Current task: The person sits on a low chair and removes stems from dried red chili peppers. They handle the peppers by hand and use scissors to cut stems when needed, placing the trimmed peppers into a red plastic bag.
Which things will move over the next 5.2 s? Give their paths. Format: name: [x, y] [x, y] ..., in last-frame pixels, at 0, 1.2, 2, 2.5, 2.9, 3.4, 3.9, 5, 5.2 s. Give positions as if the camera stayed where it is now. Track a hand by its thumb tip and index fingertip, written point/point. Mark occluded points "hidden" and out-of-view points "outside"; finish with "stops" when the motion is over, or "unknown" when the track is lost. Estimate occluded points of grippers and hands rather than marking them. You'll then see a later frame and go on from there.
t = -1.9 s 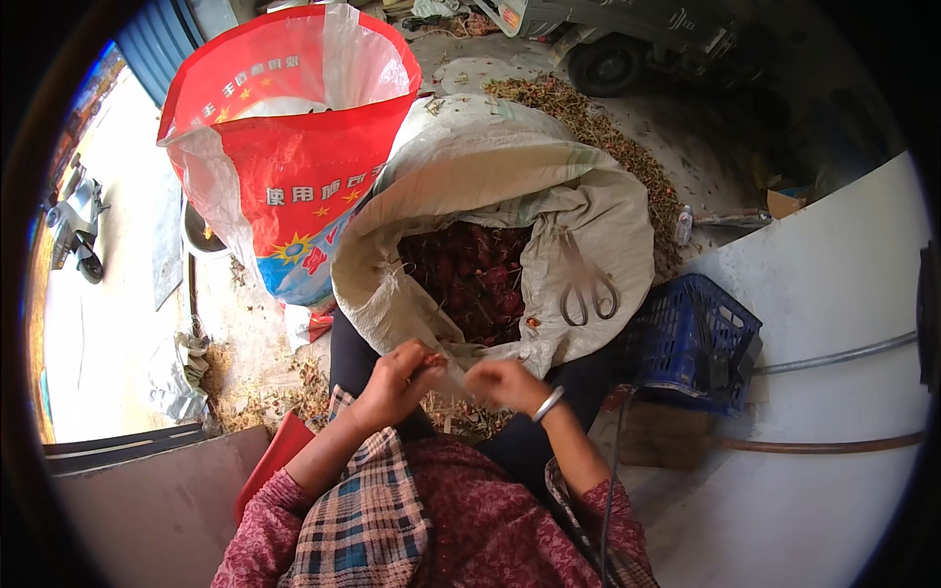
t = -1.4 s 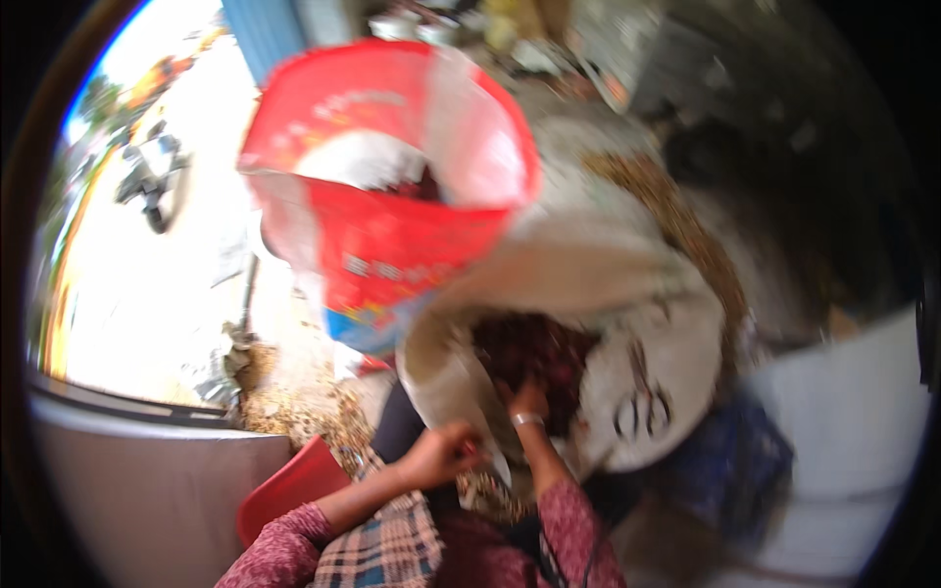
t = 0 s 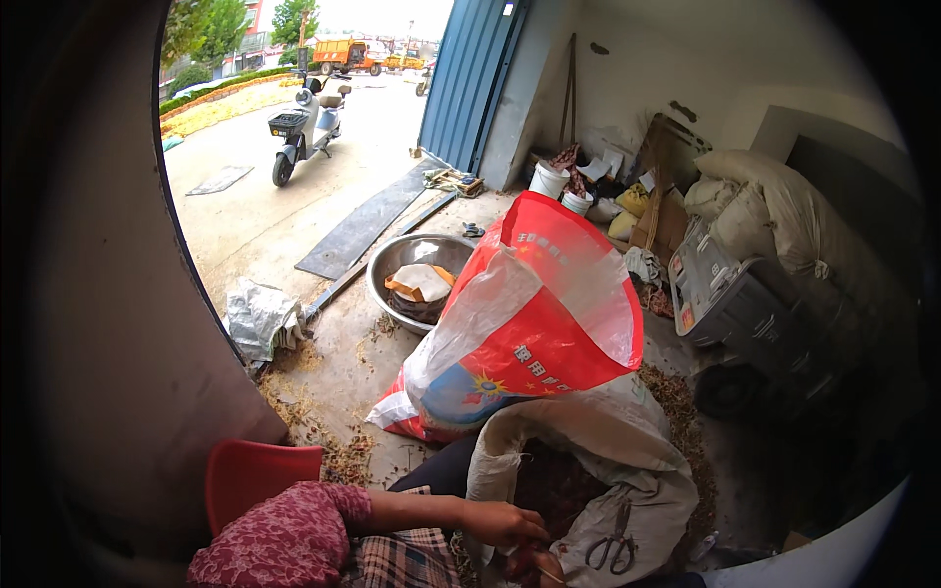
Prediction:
dried red chili pepper: hidden [521, 512] [528, 542] [553, 515] [614, 303] hidden hidden hidden hidden
handful of dried red chili peppers: [523, 562] [562, 571] [541, 563] [559, 559] [542, 557] [546, 556] [549, 555] [512, 524] [536, 568]
left hand: [520, 545]/[549, 537] [538, 531]/[541, 528] [521, 555]/[527, 549] [539, 520]/[550, 513] [596, 338]/[611, 296] [526, 535]/[551, 525] [528, 538]/[528, 535] [513, 533]/[511, 527] [518, 550]/[525, 537]
right hand: [531, 548]/[518, 541] [601, 575]/[565, 542] [550, 540]/[544, 553] [557, 547]/[548, 559] [567, 544]/[551, 545] [575, 531]/[550, 521] [542, 537]/[553, 531] [518, 555]/[516, 553] [562, 543]/[533, 539]

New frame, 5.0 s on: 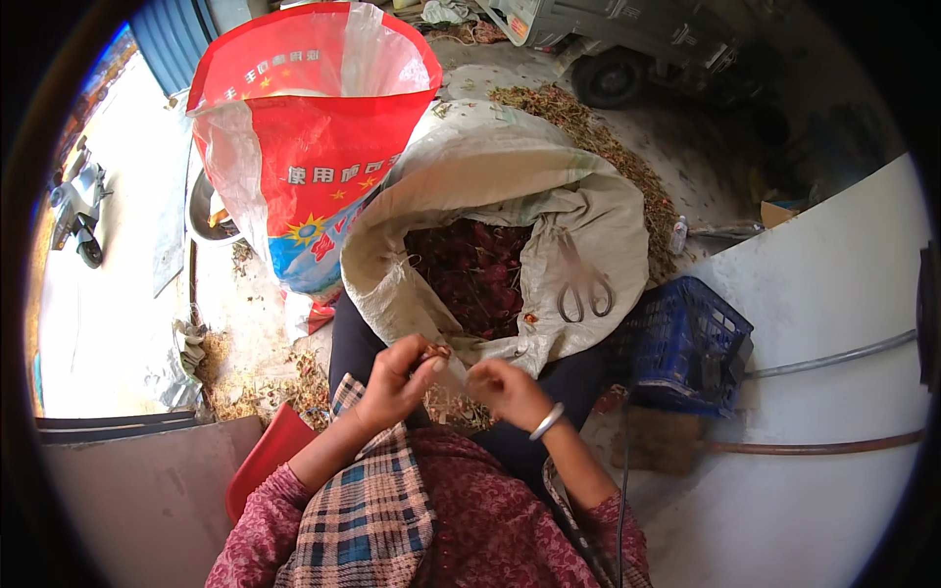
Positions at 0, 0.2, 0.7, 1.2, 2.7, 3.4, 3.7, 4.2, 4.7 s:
handful of dried red chili peppers: [438, 353] [498, 384] [474, 355] [440, 354] [470, 374] hidden hidden hidden hidden
dried red chili pepper: hidden hidden hidden hidden hidden hidden hidden [462, 276] [476, 339]
left hand: [442, 365]/[436, 360] [461, 380]/[456, 361] [473, 391]/[488, 353] [462, 354]/[460, 364] [473, 395]/[462, 385] [326, 148]/[325, 110] [386, 297]/[389, 280] [452, 292]/[449, 272] [479, 355]/[469, 348]
right hand: [473, 378]/[472, 374] [507, 336]/[476, 350] [520, 319]/[456, 326] [473, 361]/[479, 349] [520, 334]/[514, 346] [504, 312]/[504, 315] [486, 269]/[507, 275] [486, 268]/[487, 269] [490, 316]/[486, 328]

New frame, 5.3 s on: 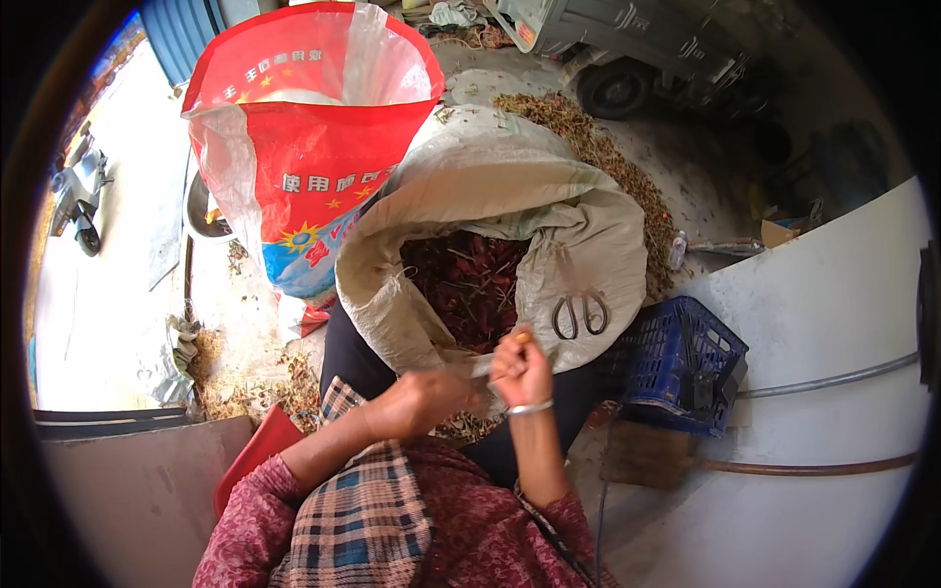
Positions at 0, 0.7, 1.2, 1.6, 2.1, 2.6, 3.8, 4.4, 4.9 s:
dried red chili pepper: [468, 391] [423, 359] [436, 329] [442, 360] [448, 373] hidden [415, 367] [241, 33] hidden
broad dried red chili pepper: hidden [487, 308] [480, 313] [498, 319] [491, 339] hidden [432, 372] [264, 32] hidden
left hand: [460, 400]/[464, 390] [441, 370]/[425, 363] [451, 335]/[446, 311] [451, 369]/[451, 352] [465, 389]/[466, 373] [474, 407]/[476, 396] [437, 385]/[444, 370] [263, 43]/[233, 18] [368, 277]/[377, 259]
right hand: [521, 329]/[516, 341] [479, 321]/[489, 325] [475, 339]/[472, 343] [482, 352]/[476, 356] [477, 365]/[478, 372] [522, 347]/[512, 359] [468, 387]/[459, 382] [455, 398]/[454, 388] [467, 296]/[490, 268]

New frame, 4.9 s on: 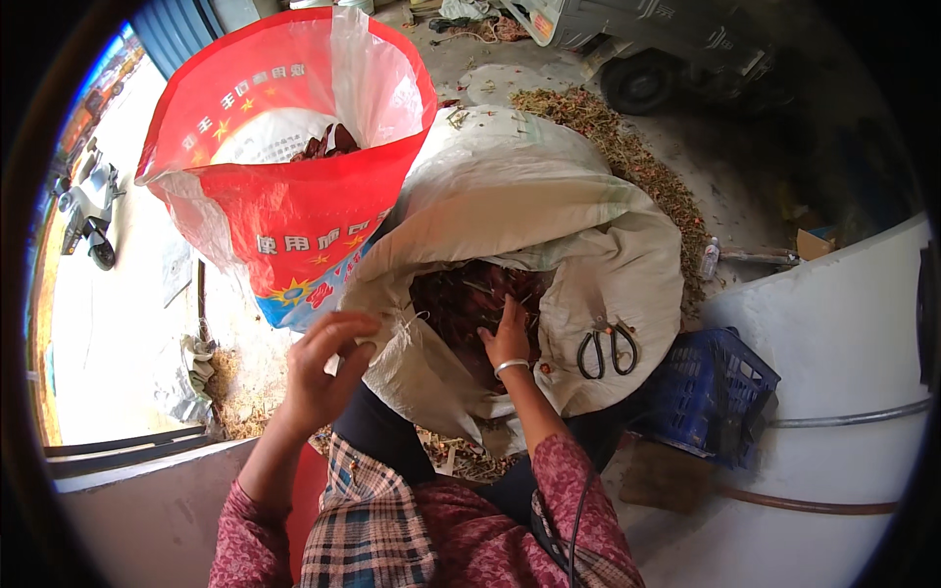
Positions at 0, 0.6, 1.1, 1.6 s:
bunch of dried chilies with long stems: [497, 294] [505, 306] [502, 347] [493, 344]
left hand: [363, 349]/[371, 331] [427, 381]/[431, 372] [459, 384]/[459, 340] [445, 347]/[443, 316]
right hand: [486, 327]/[510, 298] [526, 325]/[527, 338] [529, 356]/[525, 363] [543, 354]/[536, 350]

